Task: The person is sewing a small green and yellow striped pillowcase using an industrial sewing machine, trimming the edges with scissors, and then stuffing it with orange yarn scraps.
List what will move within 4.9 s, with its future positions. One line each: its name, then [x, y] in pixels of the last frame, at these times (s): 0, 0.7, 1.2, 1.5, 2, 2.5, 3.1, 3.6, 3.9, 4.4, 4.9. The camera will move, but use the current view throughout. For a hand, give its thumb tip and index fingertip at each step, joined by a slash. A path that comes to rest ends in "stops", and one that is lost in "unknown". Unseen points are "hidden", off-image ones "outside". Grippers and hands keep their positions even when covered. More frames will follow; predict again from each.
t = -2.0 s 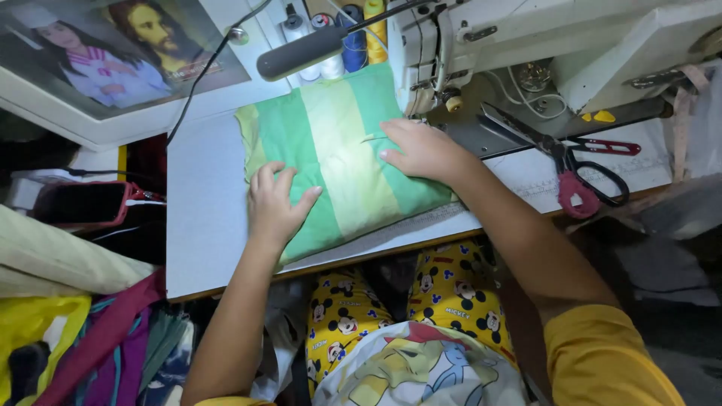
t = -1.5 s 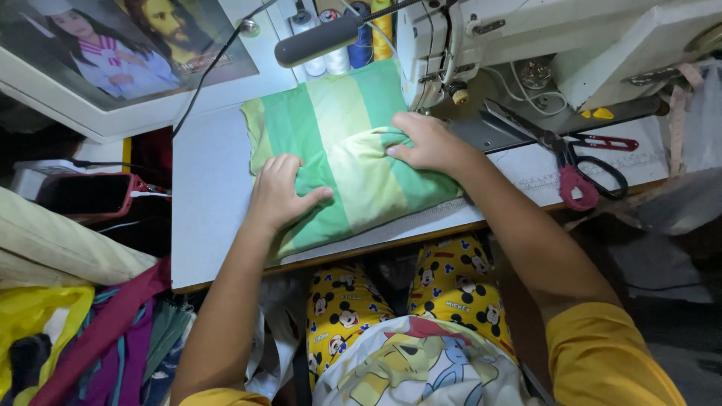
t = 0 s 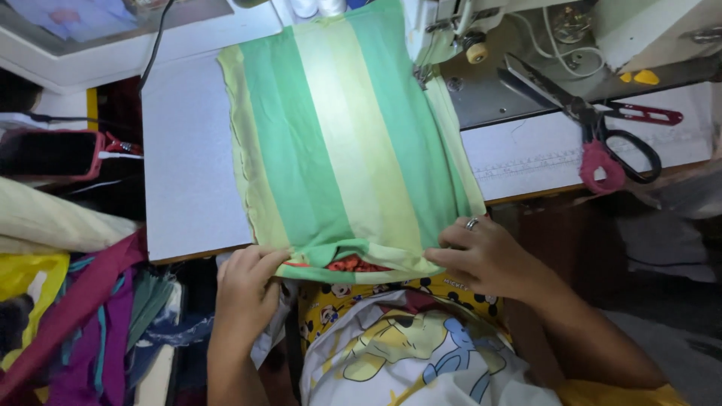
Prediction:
green and yellow striped pillowcase with orange stuffing: [347, 152] [354, 134] [358, 128] [362, 121] [369, 117] [369, 116] [358, 122] [355, 131] stops
left hand: [271, 278]/[290, 254] [405, 169]/[413, 163] [444, 166]/[437, 149] [432, 170]/[426, 148] [414, 153]/[425, 152] [416, 141]/[430, 120] [386, 238]/[383, 193] [382, 256]/[386, 248] [392, 259]/[396, 254] [395, 258]/[399, 261] [398, 259]/[402, 262]
right hand: [445, 262]/[430, 256] [422, 251]/[418, 252] [411, 240]/[408, 243] [400, 243]/[393, 248] [406, 238]/[401, 252] [398, 244]/[391, 243] [386, 232]/[387, 225] [451, 117]/[441, 98] [436, 119]/[431, 98] [437, 129]/[430, 109] [439, 121]/[432, 120]

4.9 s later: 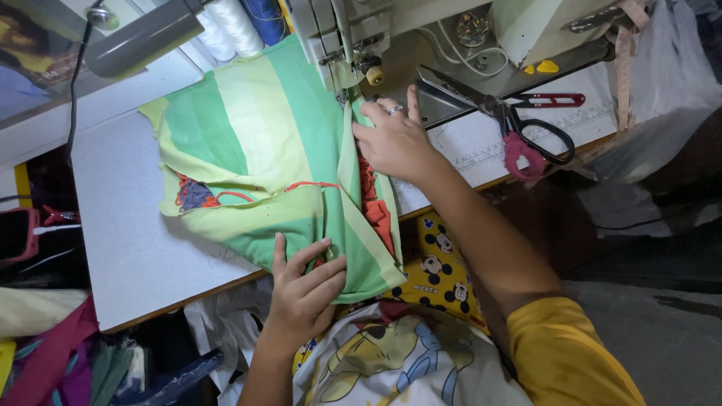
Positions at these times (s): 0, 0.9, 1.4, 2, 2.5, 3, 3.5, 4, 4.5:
green and yellow striped pillowcase with orange stuffing: [280, 169] [276, 171] [278, 169] [277, 170] [279, 168] [279, 163] [279, 151] [276, 144] [252, 149]
left hand: [338, 283]/[345, 284] [339, 284]/[349, 284] [338, 278]/[353, 279] [340, 278]/[354, 269] [347, 277]/[364, 266] [345, 271]/[363, 259] [342, 239]/[357, 230] [352, 206]/[355, 202] [344, 222]/[333, 207]
right hand: [366, 139]/[361, 139] [364, 179]/[361, 166] [370, 163]/[341, 163] [385, 171]/[360, 150] [386, 164]/[363, 152] [388, 163]/[360, 147] [378, 141]/[355, 128] [369, 123]/[355, 117] [348, 235]/[326, 180]

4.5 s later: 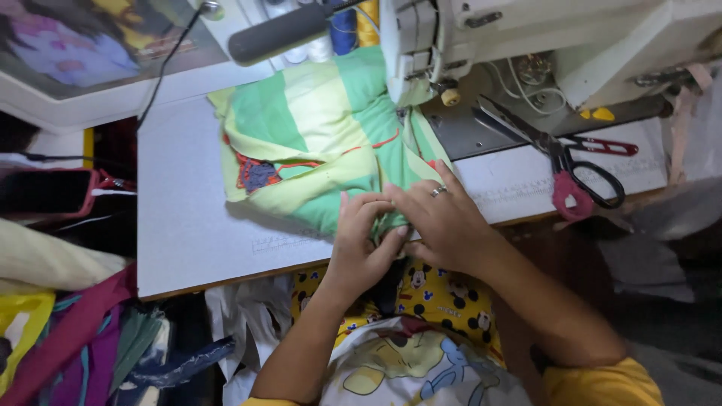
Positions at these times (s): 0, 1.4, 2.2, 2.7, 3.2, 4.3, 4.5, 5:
left hand: [405, 228]/[398, 213] [296, 52]/[302, 43] [317, 133]/[312, 108] [330, 133]/[338, 113] [350, 181]/[328, 140] [240, 183]/[221, 167] [217, 109]/[203, 91] [225, 73]/[213, 73]
right hand: [396, 242]/[387, 187] [392, 230]/[389, 216] [385, 226]/[385, 210] [384, 235]/[381, 214] [390, 237]/[382, 220] [401, 239]/[387, 233] [417, 236]/[386, 235] [413, 231]/[387, 237]

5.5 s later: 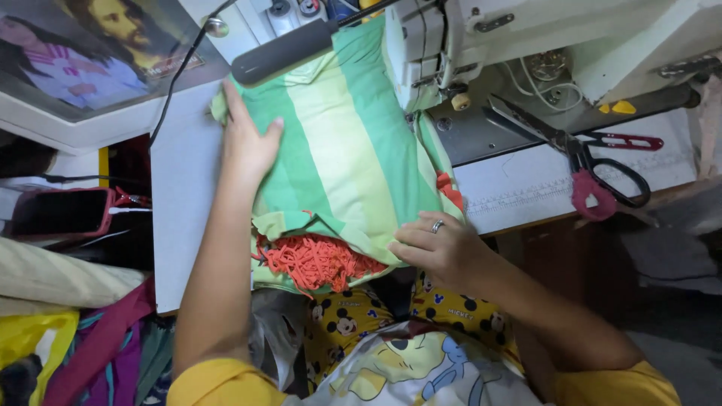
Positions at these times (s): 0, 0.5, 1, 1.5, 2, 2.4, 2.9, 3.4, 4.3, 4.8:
left hand: [278, 119]/[220, 78] [321, 196]/[309, 170] [378, 158]/[363, 123] [432, 221]/[433, 182] [417, 264]/[406, 220] [383, 240]/[401, 216] [439, 239]/[440, 230] [416, 231]/[421, 204] [469, 258]/[467, 251] [479, 275]/[475, 259]
right hand: [418, 241]/[394, 249] [412, 262]/[400, 256] [413, 265]/[399, 256] [414, 264]/[406, 261] [414, 255]/[405, 255] [469, 198]/[467, 167] [434, 219]/[431, 208] [441, 200]/[428, 179] [469, 257]/[463, 258] [483, 264]/[479, 276]

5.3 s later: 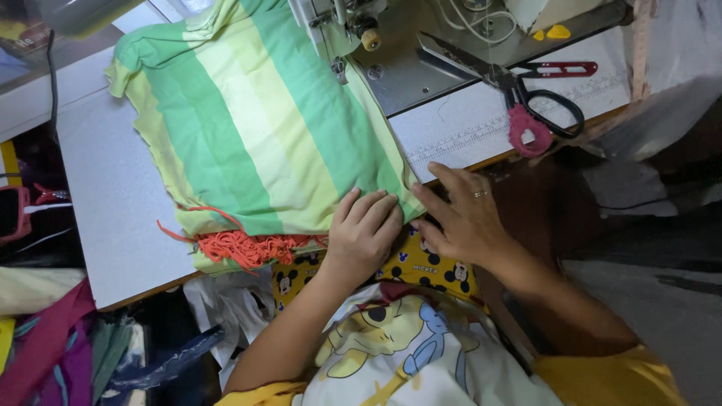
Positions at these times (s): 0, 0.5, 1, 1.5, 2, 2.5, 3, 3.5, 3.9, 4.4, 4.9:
green and yellow striped pillowcase with orange stuffing: [265, 126] [264, 138] [254, 143] [252, 141] [262, 125] [257, 116] [251, 115] [251, 118] [249, 117] [250, 110] [250, 99]
left hand: [401, 216]/[401, 210] [342, 270]/[341, 272] [211, 281]/[216, 268] [214, 239]/[203, 237] [189, 246]/[202, 232] [150, 224]/[160, 230] [149, 221]/[163, 228] [151, 229]/[168, 233] [154, 237]/[159, 233] [162, 227]/[171, 222] [154, 206]/[170, 208]
right hand: [419, 215]/[411, 185] [405, 199]/[379, 187] [396, 200]/[374, 189] [396, 202]/[377, 187] [411, 207]/[384, 191] [399, 209]/[381, 198] [399, 207]/[381, 197] [404, 207]/[385, 200] [406, 199]/[392, 197] [416, 190]/[399, 189] [381, 175]/[382, 167]

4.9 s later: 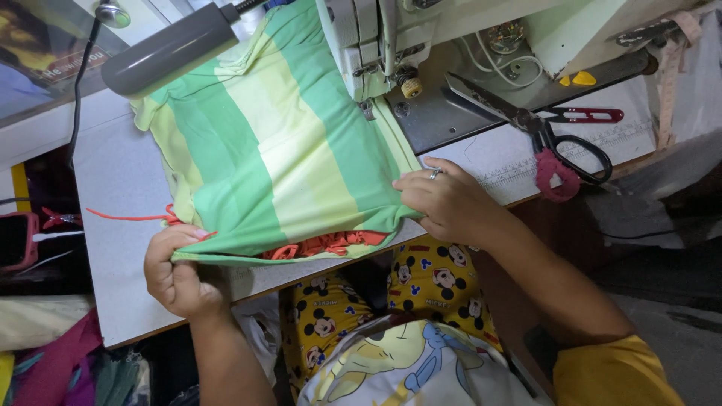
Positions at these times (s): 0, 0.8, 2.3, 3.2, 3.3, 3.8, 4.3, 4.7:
green and yellow striped pillowcase with orange stuffing: [280, 138] [272, 109] [267, 97] [265, 118] [261, 121] [244, 141] [262, 130] [206, 139]
left hand: [179, 248]/[194, 248] [160, 179]/[173, 169] [156, 151]/[166, 139] [207, 223]/[217, 216] [226, 234]/[235, 224] [239, 270]/[247, 250] [183, 113]/[149, 84] outside
right hand: [404, 213]/[406, 205] [406, 168]/[378, 152] [392, 132]/[373, 130] [394, 137]/[382, 132] [391, 138]/[380, 131] [278, 236]/[231, 211] [280, 226]/[253, 212] [306, 228]/[265, 224]

